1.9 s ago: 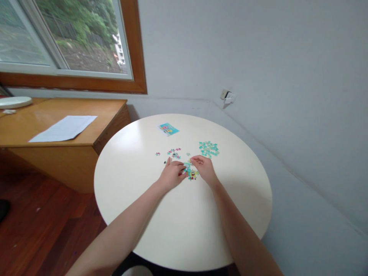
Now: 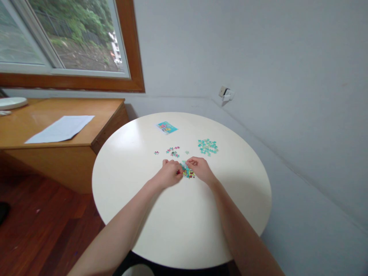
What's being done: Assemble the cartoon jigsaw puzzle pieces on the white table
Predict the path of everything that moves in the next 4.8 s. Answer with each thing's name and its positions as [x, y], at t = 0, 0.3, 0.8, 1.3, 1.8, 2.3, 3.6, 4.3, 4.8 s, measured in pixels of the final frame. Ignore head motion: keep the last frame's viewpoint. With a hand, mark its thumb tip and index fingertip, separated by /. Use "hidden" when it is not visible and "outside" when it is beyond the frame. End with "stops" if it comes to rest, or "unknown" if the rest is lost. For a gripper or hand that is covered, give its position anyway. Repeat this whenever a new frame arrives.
right hand: [186, 163]/[185, 165] [185, 163]/[185, 166] [186, 164]/[185, 166] [185, 164]/[185, 167] [185, 164]/[185, 167] [185, 164]/[185, 167] [186, 165]/[184, 167] [186, 172]/[183, 167] [188, 178]/[183, 169]

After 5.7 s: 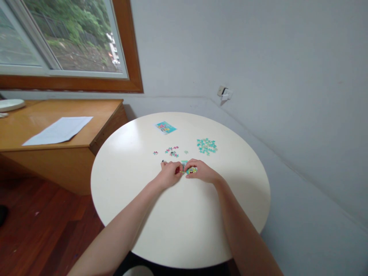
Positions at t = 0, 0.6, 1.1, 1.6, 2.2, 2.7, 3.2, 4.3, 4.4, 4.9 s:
right hand: [186, 177]/[184, 172] [187, 177]/[183, 170] [187, 176]/[184, 172] [187, 175]/[185, 174] [186, 172]/[184, 172] [185, 172]/[184, 173] [184, 170]/[183, 171] [185, 169]/[183, 170] [185, 168]/[183, 169] [186, 165]/[184, 166]

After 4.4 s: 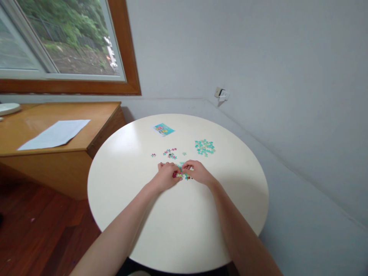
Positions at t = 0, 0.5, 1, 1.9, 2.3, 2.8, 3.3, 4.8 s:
right hand: [183, 170]/[182, 171] [184, 167]/[183, 168] [186, 164]/[184, 164] [185, 166]/[183, 167] stops

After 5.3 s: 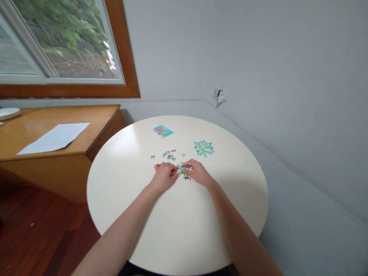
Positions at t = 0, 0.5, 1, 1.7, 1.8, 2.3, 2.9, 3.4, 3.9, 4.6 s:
left hand: [178, 174]/[177, 174] [178, 174]/[178, 172] [178, 174]/[178, 173] [178, 175]/[179, 174] [177, 174]/[179, 174] [178, 175]/[177, 173] [177, 174]/[177, 173] [178, 176]/[178, 175] [164, 161]/[167, 165] [164, 168]/[166, 168]

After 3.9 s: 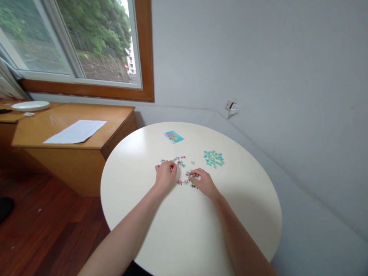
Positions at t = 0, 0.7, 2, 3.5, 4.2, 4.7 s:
left hand: [174, 166]/[177, 170] [174, 173]/[175, 173] [168, 170]/[171, 173] [181, 177]/[184, 172] stops

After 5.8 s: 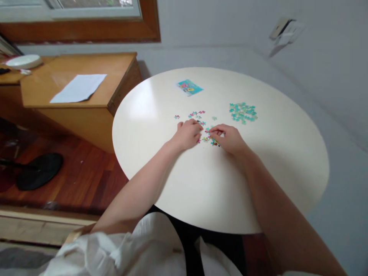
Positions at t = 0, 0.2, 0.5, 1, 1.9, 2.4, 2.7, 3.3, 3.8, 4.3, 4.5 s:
left hand: [198, 134]/[202, 131] [198, 133]/[202, 131] [198, 133]/[202, 131] [198, 131]/[202, 124] [196, 131]/[198, 130] [197, 129]/[198, 130] [196, 127]/[199, 129] [199, 125]/[202, 125] [202, 130]/[205, 126] [199, 128]/[207, 126] [200, 128]/[206, 122]

